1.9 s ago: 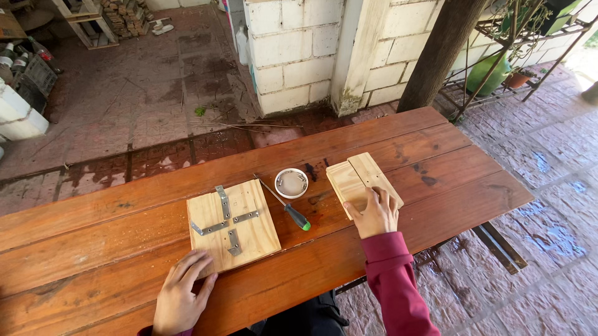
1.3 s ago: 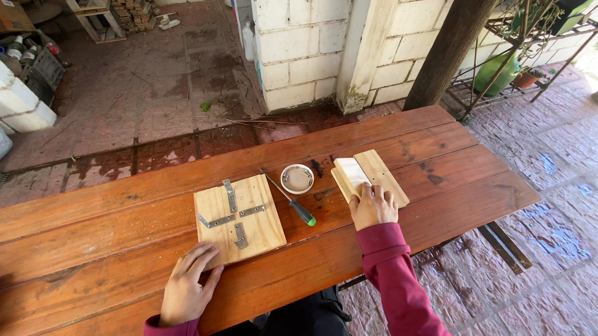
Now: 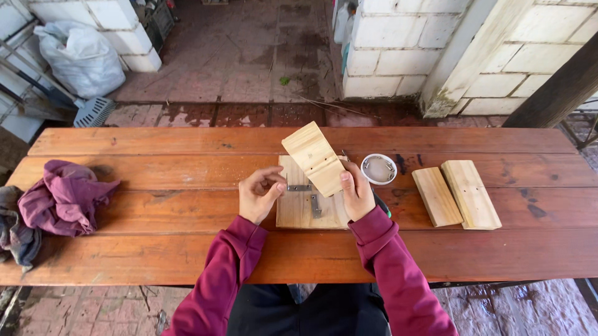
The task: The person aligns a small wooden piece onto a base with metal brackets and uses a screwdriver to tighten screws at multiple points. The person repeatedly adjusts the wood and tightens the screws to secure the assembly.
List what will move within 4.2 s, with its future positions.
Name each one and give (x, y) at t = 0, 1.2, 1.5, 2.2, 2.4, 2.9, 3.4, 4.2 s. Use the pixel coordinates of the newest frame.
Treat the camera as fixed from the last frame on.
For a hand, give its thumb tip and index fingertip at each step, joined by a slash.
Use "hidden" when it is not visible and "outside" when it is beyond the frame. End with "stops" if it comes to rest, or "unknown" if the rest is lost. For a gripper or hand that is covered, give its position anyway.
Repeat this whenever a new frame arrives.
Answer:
small wooden side piece: (315, 159) (272, 183) (277, 184) (276, 182) (276, 183) (281, 182) (278, 175) (273, 180)
left hand: (284, 183)/(283, 170) (268, 181)/(262, 182) (277, 180)/(272, 179) (272, 173)/(279, 166) (271, 174)/(279, 166) (276, 179)/(278, 163) (276, 184)/(273, 164) (272, 180)/(268, 166)
right hand: (345, 170)/(333, 161) (339, 178)/(340, 177) (338, 178)/(340, 177) (341, 175)/(341, 179) (341, 175)/(341, 180) (337, 182)/(339, 180) (326, 192)/(327, 191) (328, 186)/(330, 178)

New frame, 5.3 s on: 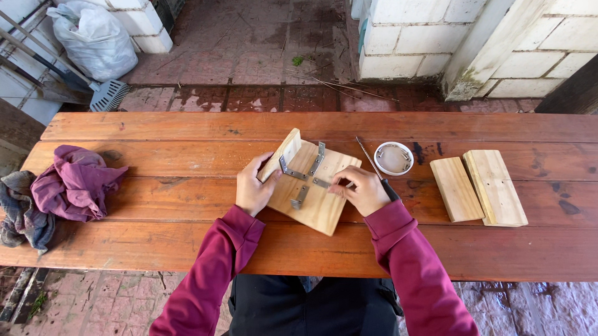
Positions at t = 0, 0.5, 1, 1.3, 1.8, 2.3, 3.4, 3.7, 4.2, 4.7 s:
small wooden side piece: (280, 155) (277, 156) (277, 154) (278, 156) (281, 173) stops
small metal screw: hidden hidden hidden hidden hidden hidden hidden hidden (301, 151) (289, 170)
right hand: (329, 186)/(333, 181) (322, 194)/(325, 190) (322, 196)/(324, 191) (323, 195)/(323, 191) (343, 172)/(339, 167) (344, 171)/(342, 165) (384, 156)/(385, 152) (381, 154)/(383, 150) (308, 154)/(304, 147) (295, 170)/(292, 166)

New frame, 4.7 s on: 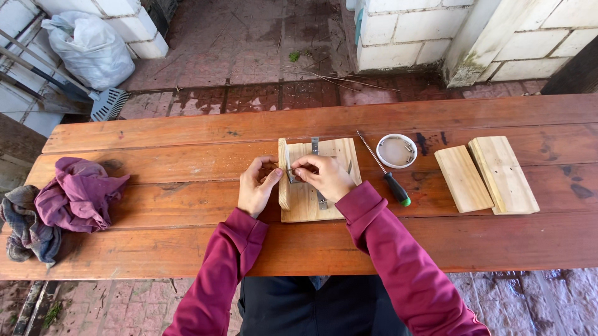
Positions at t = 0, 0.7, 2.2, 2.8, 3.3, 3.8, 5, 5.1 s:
black and green screwdriver: (387, 175) (387, 175) (387, 175) (387, 175) (387, 175) (394, 120) (358, 155) (358, 154)
right hand: (296, 169)/(293, 165) (294, 173)/(292, 169) (292, 168)/(293, 169) (292, 169)/(293, 173) (369, 171)/(380, 163) (412, 134)/(414, 119) (381, 152)/(375, 147) (380, 152)/(374, 147)

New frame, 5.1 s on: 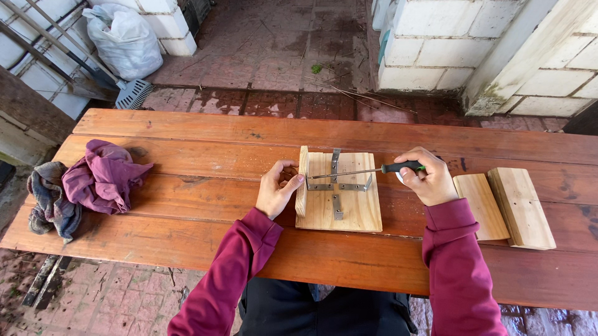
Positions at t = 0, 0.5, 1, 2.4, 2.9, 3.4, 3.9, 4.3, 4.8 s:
left hand: (301, 176)/(298, 166) (300, 177)/(297, 162) (317, 207)/(298, 157) (308, 208)/(304, 157) stops
right hand: (403, 169)/(398, 163) (398, 178)/(404, 162) (397, 181)/(404, 168) (391, 177)/(397, 163) (391, 188)/(403, 164) (394, 188)/(401, 165) (398, 174)/(395, 166) (402, 173)/(405, 178) (397, 177)/(400, 175)

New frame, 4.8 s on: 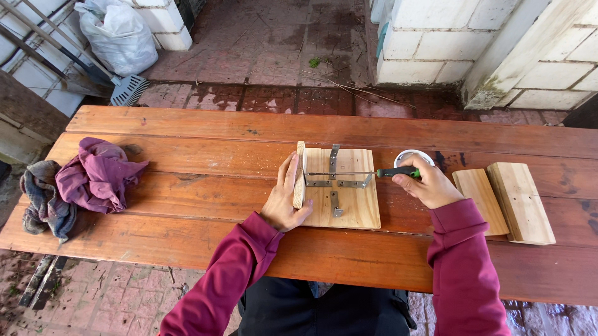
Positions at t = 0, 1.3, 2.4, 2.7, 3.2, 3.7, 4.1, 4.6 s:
right hand: (396, 174)/(399, 172) (406, 167)/(406, 191) (394, 175)/(394, 162) (391, 174)/(391, 163) (394, 169)/(398, 191) (382, 178)/(385, 172) (381, 178)/(384, 183) (378, 179)/(381, 171)

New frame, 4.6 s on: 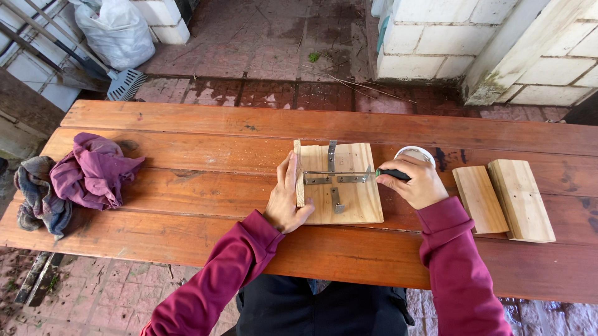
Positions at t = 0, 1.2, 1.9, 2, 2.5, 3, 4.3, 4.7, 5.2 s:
left hand: (307, 206)/(295, 153) (304, 205)/(291, 151) (296, 182)/(298, 147) (282, 173)/(297, 150) (302, 158)/(298, 140) (309, 183)/(293, 176) (305, 178)/(292, 176) stops
right hand: (377, 176)/(379, 168) (375, 181)/(381, 170) (379, 172)/(381, 164) (380, 171)/(380, 163) (378, 175)/(380, 168) (380, 177)/(381, 169) (378, 180)/(379, 182) stops

